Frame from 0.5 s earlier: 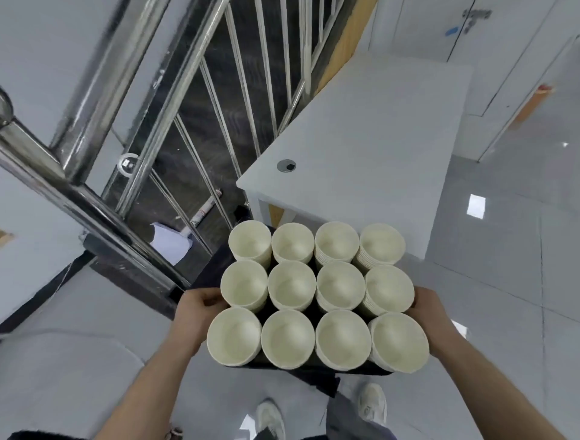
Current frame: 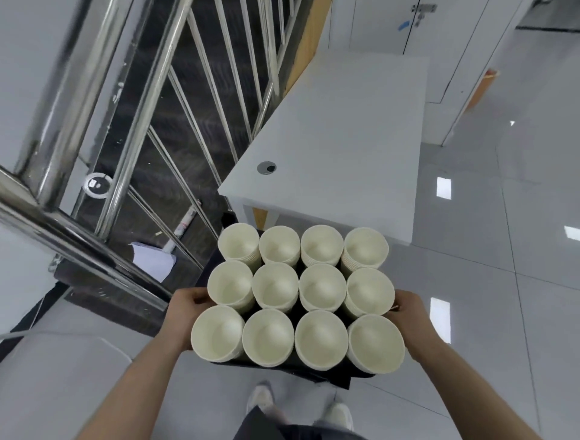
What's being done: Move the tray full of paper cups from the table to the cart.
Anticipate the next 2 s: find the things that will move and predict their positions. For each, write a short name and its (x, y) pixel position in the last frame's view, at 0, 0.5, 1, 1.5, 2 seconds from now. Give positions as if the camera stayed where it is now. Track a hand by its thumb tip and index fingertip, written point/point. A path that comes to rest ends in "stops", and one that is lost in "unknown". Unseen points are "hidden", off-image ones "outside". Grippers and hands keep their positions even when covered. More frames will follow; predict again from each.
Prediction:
tray of paper cups: (299, 294) (276, 277) (274, 280) stops
left hand: (219, 303)/(226, 303) (211, 265)/(214, 263) (218, 269)/(220, 265) (221, 270)/(227, 264) (211, 264)/(215, 257)
right hand: (365, 315)/(377, 316) (333, 313)/(341, 314) (320, 309)/(329, 310) (322, 314)/(329, 314) (325, 314)/(327, 311)

